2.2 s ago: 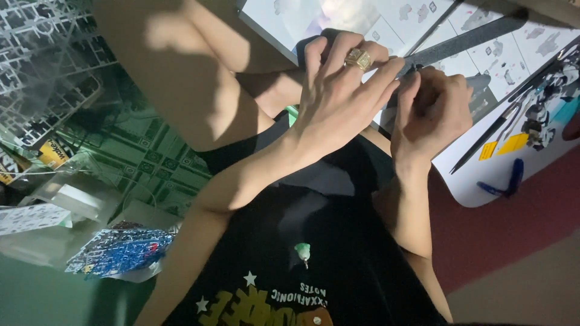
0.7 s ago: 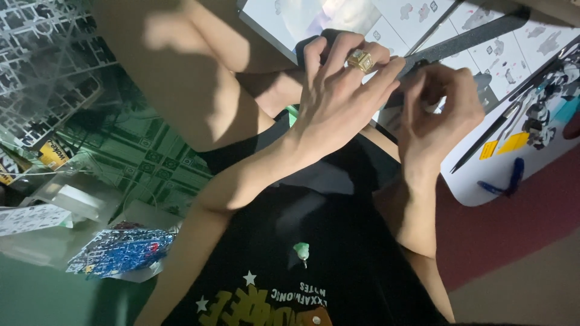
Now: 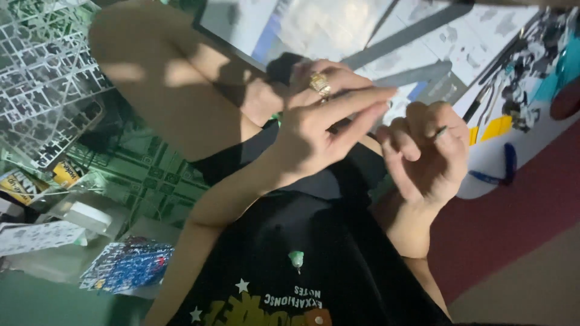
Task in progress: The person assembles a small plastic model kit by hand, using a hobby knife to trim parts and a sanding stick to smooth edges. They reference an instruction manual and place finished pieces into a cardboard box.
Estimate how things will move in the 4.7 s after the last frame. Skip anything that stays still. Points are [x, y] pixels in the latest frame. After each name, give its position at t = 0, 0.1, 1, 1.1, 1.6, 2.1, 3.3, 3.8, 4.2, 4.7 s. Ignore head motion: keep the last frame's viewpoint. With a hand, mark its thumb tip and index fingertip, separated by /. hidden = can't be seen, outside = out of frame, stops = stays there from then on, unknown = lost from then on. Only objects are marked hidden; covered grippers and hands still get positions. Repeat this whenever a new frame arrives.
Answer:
small gray plastic model part: [440, 132] [437, 140] [438, 135] [435, 128] [383, 71] hidden hidden hidden [424, 110] [424, 89]
left hand: [383, 105]/[393, 90] [399, 127]/[418, 107] [436, 133]/[449, 108] [431, 133]/[446, 124] [359, 74]/[365, 62] [351, 79]/[362, 60] [355, 63]/[360, 40] [355, 64]/[357, 43] [404, 116]/[424, 90] [438, 120]/[442, 112]
right hand: [444, 136]/[433, 138] [440, 141]/[430, 148] [444, 138]/[426, 126] [437, 132]/[429, 134] [381, 76]/[387, 72] [372, 80]/[377, 76] [376, 66]/[378, 52] [375, 61]/[380, 59] [433, 112]/[425, 115] [430, 130]/[418, 121]

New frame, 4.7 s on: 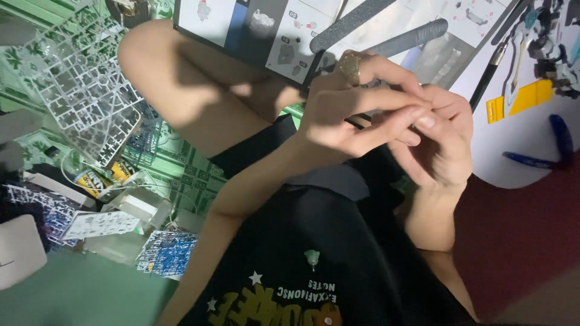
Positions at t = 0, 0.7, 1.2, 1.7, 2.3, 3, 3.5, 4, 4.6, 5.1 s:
small gray plastic model part: [416, 75] [425, 48] hidden hidden hidden hidden [410, 143] [438, 180] hidden hidden
black-handled hobby knife: [486, 80] [486, 80] [486, 80] [486, 80] [486, 80] [486, 80] [486, 80] [486, 80] [486, 80] [461, 107]
left hand: [422, 109]/[415, 102] [367, 59]/[378, 39] [364, 61]/[374, 40] [367, 63]/[378, 40] [374, 87]/[380, 69] [374, 79]/[380, 71] [401, 135]/[407, 125] [422, 177]/[435, 174] [383, 141]/[390, 143] [381, 143]/[383, 137]
right hand: [423, 120]/[410, 112] [425, 53]/[430, 54] [411, 51]/[415, 52] [390, 62]/[394, 57] [394, 94]/[399, 91] [397, 90]/[399, 82] [406, 141]/[418, 139] [435, 174]/[451, 173] [499, 89]/[506, 84] [460, 107]/[472, 76]

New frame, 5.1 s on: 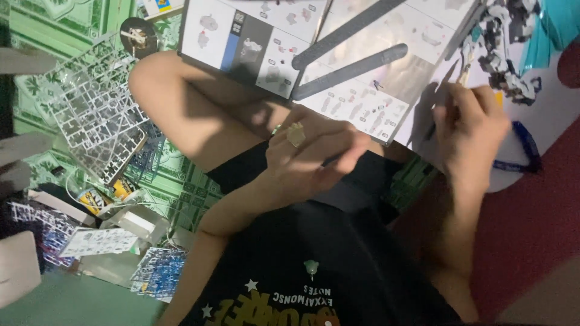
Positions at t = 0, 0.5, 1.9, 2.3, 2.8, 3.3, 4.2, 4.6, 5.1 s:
black-handled hobby knife: [439, 113] [435, 187] [427, 210] [421, 207] [418, 202] [415, 202] [415, 204] stops
left hand: [363, 147]/[364, 141] [375, 167]/[370, 166] [379, 178]/[381, 154] [382, 178]/[375, 155] [376, 167]/[373, 153] [379, 178]/[377, 158] [383, 172]/[377, 158] [390, 184]/[378, 164] [386, 184]/[372, 164]
right hand: [440, 113]/[447, 86] [451, 213]/[459, 176] [403, 188]/[418, 170] [399, 180]/[413, 167] [395, 178]/[409, 163] [396, 182]/[405, 164] [394, 177]/[411, 163] [398, 197]/[409, 168] [397, 191]/[411, 167]

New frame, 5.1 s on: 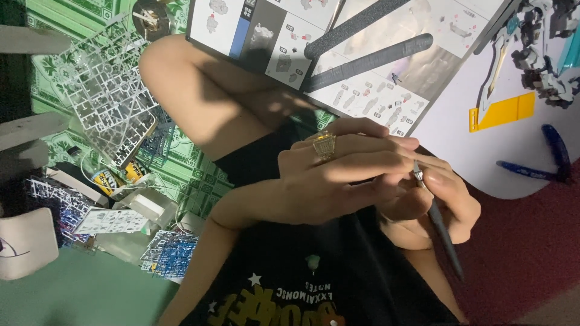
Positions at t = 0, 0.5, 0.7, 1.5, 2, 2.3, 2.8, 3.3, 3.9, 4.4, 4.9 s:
small gray plastic model part: hidden hidden hidden hidden hidden hidden hidden hidden [416, 195] [419, 192] [405, 185]
black-handled hobby knife: [438, 220] [438, 216] [438, 215] [436, 214] [431, 213] [438, 218] [460, 230] [464, 228] [467, 229] [465, 222] [447, 236]
left hand: [406, 191]/[395, 170] [404, 188]/[404, 166] [406, 186]/[402, 164] [400, 183]/[402, 156] [401, 180]/[400, 157] [405, 190]/[399, 165] [412, 195]/[406, 178] [410, 211]/[415, 195] [405, 206]/[407, 189] [411, 192]/[412, 184] [404, 199]/[395, 185]
right hand: [418, 199]/[436, 174] [414, 186]/[435, 168] [411, 182]/[432, 168] [410, 175]/[425, 162] [402, 170]/[421, 160] [418, 200]/[432, 175] [434, 202]/[456, 190] [417, 198]/[458, 201] [419, 196]/[465, 200] [423, 192]/[454, 191] [424, 224]/[437, 205]

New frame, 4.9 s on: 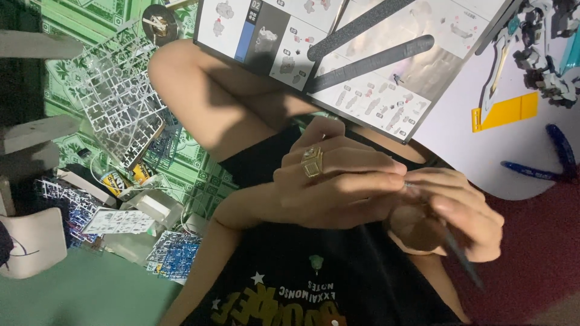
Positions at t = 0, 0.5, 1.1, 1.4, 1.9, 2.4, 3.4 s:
black-handled hobby knife: [449, 237] [437, 236] [430, 241] [427, 241] [445, 230] [458, 221] [459, 235]
right hand: [427, 224]/[440, 206] [399, 209]/[428, 197] [400, 215]/[417, 199] [393, 197]/[415, 197] [410, 198]/[434, 196] [416, 189]/[448, 185] [426, 229]/[440, 196]

